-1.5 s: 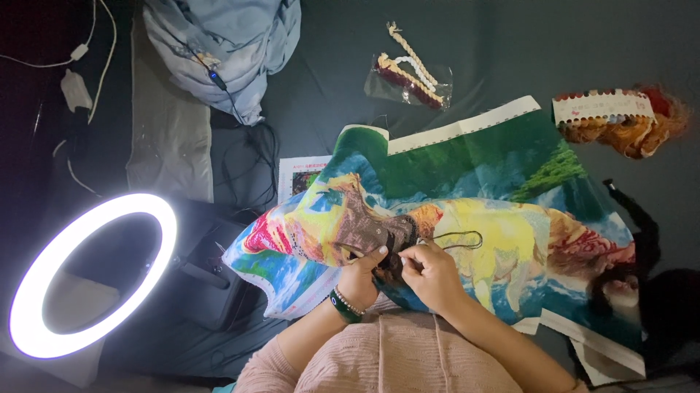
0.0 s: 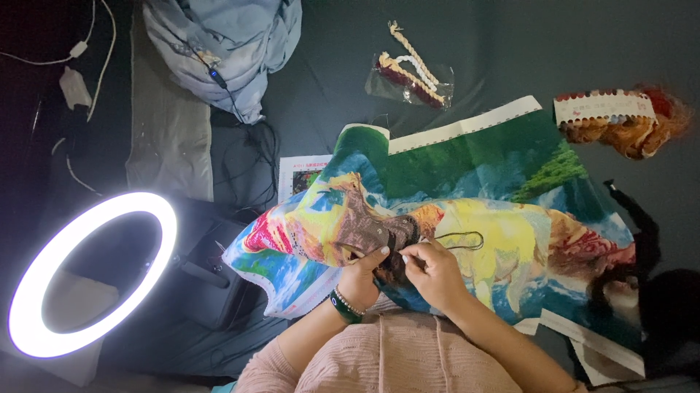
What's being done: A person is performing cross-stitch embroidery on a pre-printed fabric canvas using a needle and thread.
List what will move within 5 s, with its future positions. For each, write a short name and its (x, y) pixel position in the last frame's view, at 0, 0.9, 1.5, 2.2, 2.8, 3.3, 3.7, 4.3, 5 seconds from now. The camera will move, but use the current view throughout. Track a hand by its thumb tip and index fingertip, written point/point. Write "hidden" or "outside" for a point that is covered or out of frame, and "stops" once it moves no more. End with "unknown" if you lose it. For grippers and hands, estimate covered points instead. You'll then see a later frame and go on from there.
needle with dark thread: (398, 252) (395, 252) (386, 234) (393, 244) (397, 250) stops
left hand: (393, 237)/(384, 231) (389, 266)/(381, 237) (371, 273)/(384, 250) (378, 269)/(384, 250) (385, 242)/(376, 234) (385, 246)/(376, 235) (385, 250)/(374, 236) (384, 250)/(373, 236) (373, 247)/(364, 235)
right hand: (407, 259)/(402, 253) (404, 254)/(403, 247) (415, 231)/(406, 235) unknown

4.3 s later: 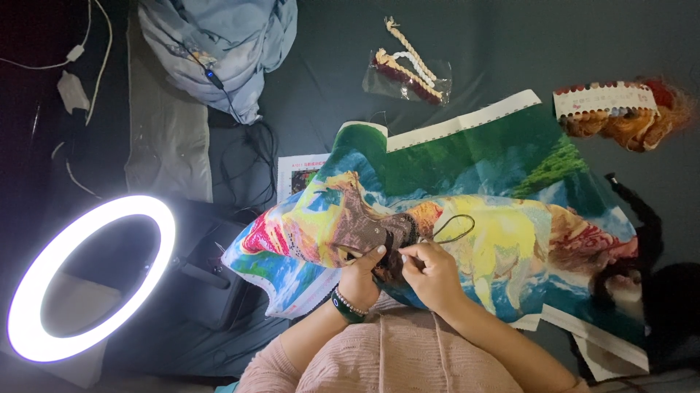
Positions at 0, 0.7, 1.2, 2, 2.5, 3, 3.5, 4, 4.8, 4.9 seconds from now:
needle with dark thread: (396, 250) (395, 250) (396, 251) (396, 250) (396, 251) (396, 253) (398, 252) (374, 246) (578, 283) (487, 238)
left hand: (385, 249)/(373, 234) (374, 246)/(364, 234) (384, 246)/(367, 233) (385, 248)/(369, 231) (381, 253)/(370, 246) (388, 247)/(380, 253) (394, 245)/(385, 246) (378, 269)/(381, 247) (385, 247)/(388, 236) (383, 250)/(390, 237)
right hand: (408, 258)/(399, 251) (407, 258)/(399, 252) (407, 259)/(400, 254) (408, 259)/(399, 253) (406, 258)/(400, 252) (402, 251)/(398, 249) (403, 252)/(400, 248) (389, 246)/(384, 250) (607, 247)/(586, 234) (508, 245)/(502, 236)

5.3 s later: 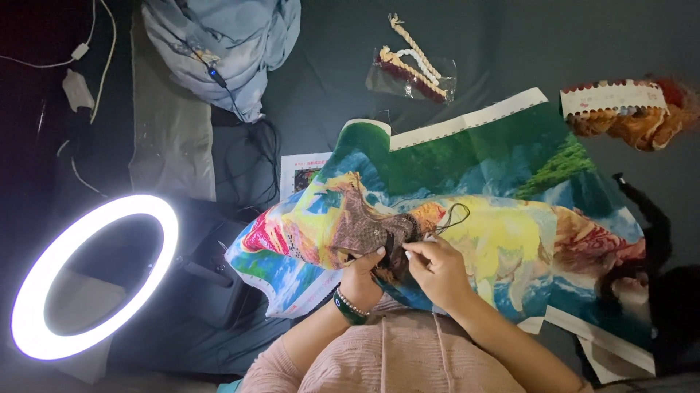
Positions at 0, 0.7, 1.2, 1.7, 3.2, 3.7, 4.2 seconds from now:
needle with dark thread: (401, 247) (399, 251) (399, 250) (399, 250) (387, 242) (384, 239) (382, 236)
left hand: (385, 249)/(378, 232) (384, 245)/(379, 236) (387, 247)/(379, 238) (389, 250)/(382, 237) (381, 263)/(377, 244) (384, 256)/(389, 241) (351, 268)/(358, 253)
right hand: (409, 255)/(404, 248) (412, 258)/(401, 252) (411, 257)/(402, 251) (404, 250)/(397, 247) (409, 236)/(408, 234) unknown

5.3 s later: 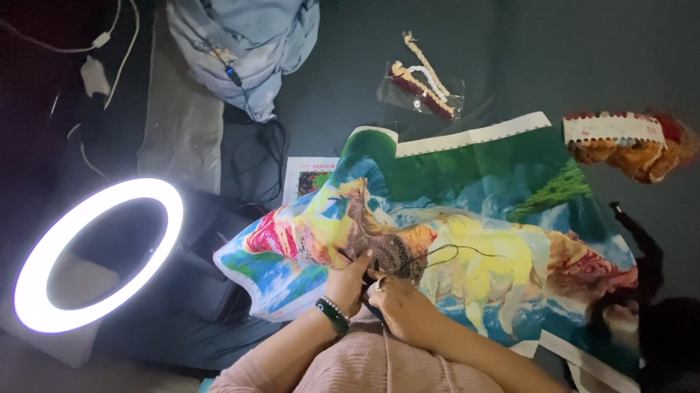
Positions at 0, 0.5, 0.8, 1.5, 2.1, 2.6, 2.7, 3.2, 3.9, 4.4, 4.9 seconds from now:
needle with dark thread: (370, 284) (391, 281) (391, 271) (418, 251) (414, 251) (414, 251) (414, 251) (413, 253) (399, 242) (635, 241) (527, 245)
left hand: (371, 248)/(363, 237) (383, 262)/(377, 226) (396, 236)/(393, 232) (403, 243)/(394, 218) (404, 244)/(391, 217) (406, 242)/(397, 220) (412, 238)/(402, 227) (411, 253)/(397, 234) (409, 249)/(403, 234) (378, 271)/(396, 250) (395, 246)/(389, 232)
right hand: (381, 304)/(373, 300) (411, 297)/(404, 293) (401, 287)/(397, 291) (428, 263)/(424, 248) (425, 262)/(419, 251) (426, 261)/(419, 252) (424, 258)/(417, 254) (424, 250)/(416, 249) (417, 250)/(408, 244) (655, 262)/(641, 245) unknown

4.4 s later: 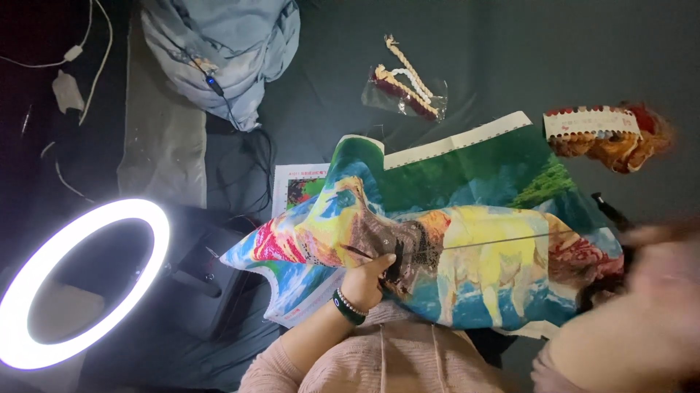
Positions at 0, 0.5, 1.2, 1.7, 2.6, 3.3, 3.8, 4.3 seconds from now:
needle with dark thread: (623, 236) (522, 245) (404, 255) (406, 256) (404, 256) (392, 251) (429, 245) (474, 238)
left hand: (375, 277)/(392, 255) (391, 252)/(384, 237) (397, 252)/(389, 239) (407, 242)/(397, 234) (394, 256)/(383, 242) (402, 256)/(397, 238) (374, 279)/(392, 257) (389, 260)/(394, 247)

